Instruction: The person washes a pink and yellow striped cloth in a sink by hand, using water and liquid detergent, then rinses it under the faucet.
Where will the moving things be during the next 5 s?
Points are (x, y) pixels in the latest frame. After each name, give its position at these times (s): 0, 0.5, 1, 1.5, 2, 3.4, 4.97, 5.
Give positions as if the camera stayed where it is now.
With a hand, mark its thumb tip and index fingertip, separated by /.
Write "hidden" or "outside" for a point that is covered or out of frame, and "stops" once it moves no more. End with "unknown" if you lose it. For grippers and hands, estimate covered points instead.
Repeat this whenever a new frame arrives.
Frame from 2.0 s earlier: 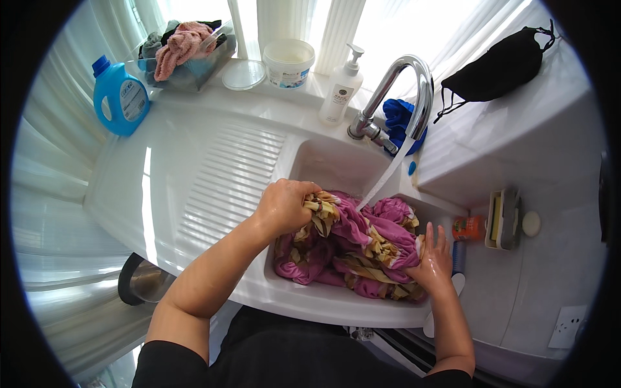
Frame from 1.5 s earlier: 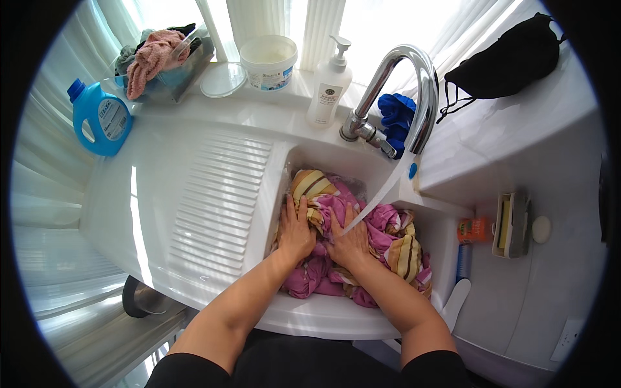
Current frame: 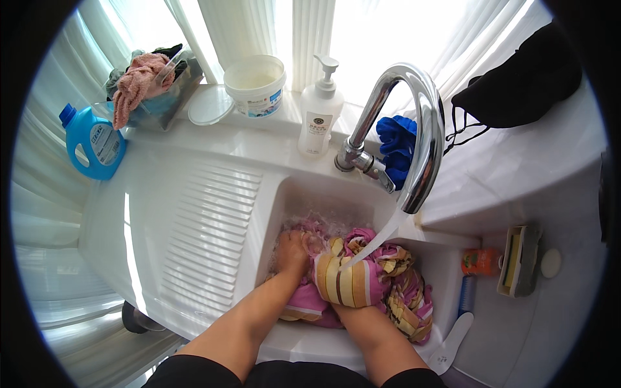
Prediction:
pink and yellow striped cloth: (351, 279) (358, 286) (356, 288) (354, 276) (355, 301) (350, 276) (343, 280) (343, 281)
left hand: (305, 242)/(302, 238) (318, 244)/(308, 240) (313, 291)/(294, 272) (306, 248)/(298, 247) (331, 261)/(319, 263) (314, 220)/(306, 220) (313, 221)/(302, 228) (311, 224)/(299, 230)
right hand: (310, 259)/(322, 242) (337, 255)/(336, 245) (315, 312)/(315, 284) (317, 251)/(320, 239) (360, 268)/(358, 272) (323, 256)/(325, 223) (339, 243)/(346, 245) (344, 249)/(350, 252)

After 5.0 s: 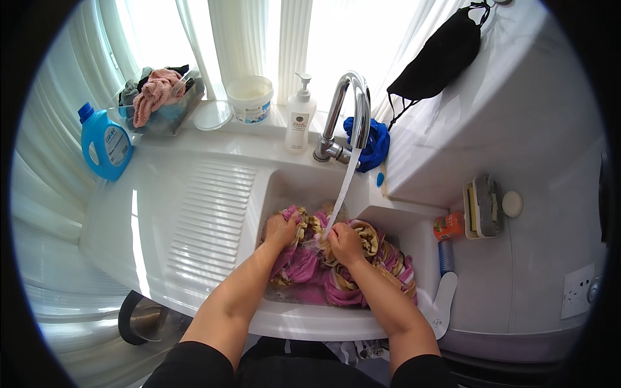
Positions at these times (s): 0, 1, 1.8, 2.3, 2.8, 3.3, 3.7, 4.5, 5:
pink and yellow striped cloth: (330, 262) (332, 258) (324, 259) (332, 261) (333, 274) (333, 267) (330, 264) (327, 279) (327, 267)
left hand: (297, 214)/(287, 223) (307, 228)/(299, 211) (303, 257)/(306, 256) (318, 267)/(309, 243) (306, 230)/(303, 229) (309, 222)/(306, 217) (289, 282)/(288, 278) (311, 233)/(305, 232) (302, 233)/(296, 236)
right hand: (327, 230)/(333, 234) (313, 229)/(321, 209) (309, 220)/(324, 208) (322, 295)/(324, 266) (311, 245)/(316, 241) (316, 240)/(322, 229) (309, 274)/(311, 233) (304, 255)/(308, 244) (309, 234)/(300, 217)

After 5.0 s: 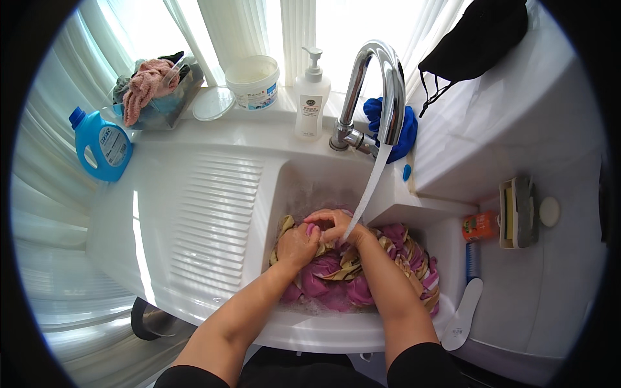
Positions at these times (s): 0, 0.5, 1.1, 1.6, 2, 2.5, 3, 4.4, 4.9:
pink and yellow striped cloth: (344, 268) (344, 275) (353, 267) (357, 267) (350, 263) (352, 259) (345, 267) (345, 267) (339, 269)
left hand: (317, 230)/(310, 232) (301, 285)/(295, 279) (334, 249)/(325, 252) (337, 220)/(329, 212) (325, 240)/(309, 215) (327, 239)/(322, 221) (314, 220)/(309, 218) (315, 218)/(306, 222) (334, 300)/(321, 300)
right hand: (324, 232)/(314, 211) (331, 257)/(330, 250) (331, 283)/(343, 261) (336, 244)/(346, 234) (364, 169)/(382, 149) (329, 249)/(334, 223) (336, 210)/(340, 208) (323, 228)/(324, 222) (293, 232)/(301, 224)

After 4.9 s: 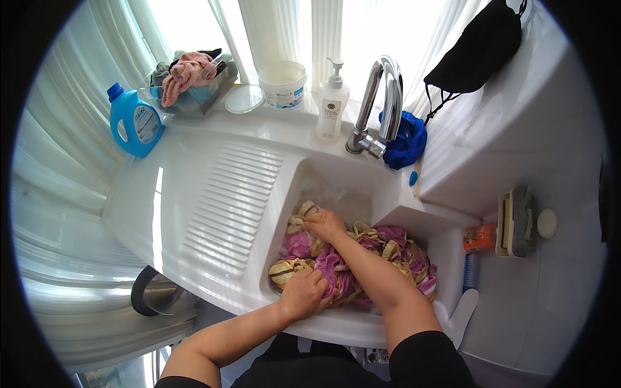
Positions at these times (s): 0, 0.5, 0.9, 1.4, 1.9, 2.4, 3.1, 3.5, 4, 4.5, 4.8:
pink and yellow striped cloth: (342, 264) (344, 256) (349, 255) (349, 271) (345, 254) (373, 260) (350, 251) (349, 269) (348, 255) (358, 259) (356, 259)
left hand: (333, 290)/(320, 289) (329, 311)/(325, 301) (326, 228)/(314, 211) (327, 217)/(321, 205) (314, 199)/(318, 204) (340, 201)/(343, 210) (335, 230)/(327, 213) (327, 215)/(323, 212) (327, 230)/(324, 231) (337, 260)/(326, 234) (329, 231)/(322, 233)
right hand: (303, 225)/(312, 219) (358, 226)/(370, 219) (346, 258)/(359, 238) (340, 212)/(344, 206) (359, 214)/(355, 217) (415, 238)/(418, 227) (329, 261)/(338, 244) (333, 227)/(339, 218) (341, 199)/(350, 198) (321, 299)/(341, 264) (327, 272)/(338, 246)

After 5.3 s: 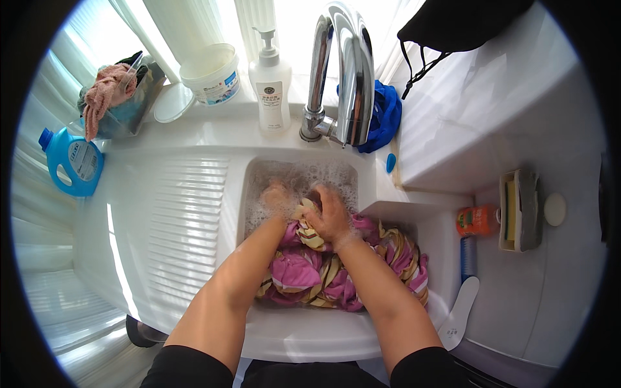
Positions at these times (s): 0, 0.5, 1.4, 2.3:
left hand: (298, 192)/(289, 185) (294, 200)/(291, 212) (294, 226)/(283, 231) (263, 211)/(270, 206)
right hand: (306, 208)/(312, 189) (304, 261)/(311, 250) (299, 242)/(301, 225) (339, 208)/(344, 195)

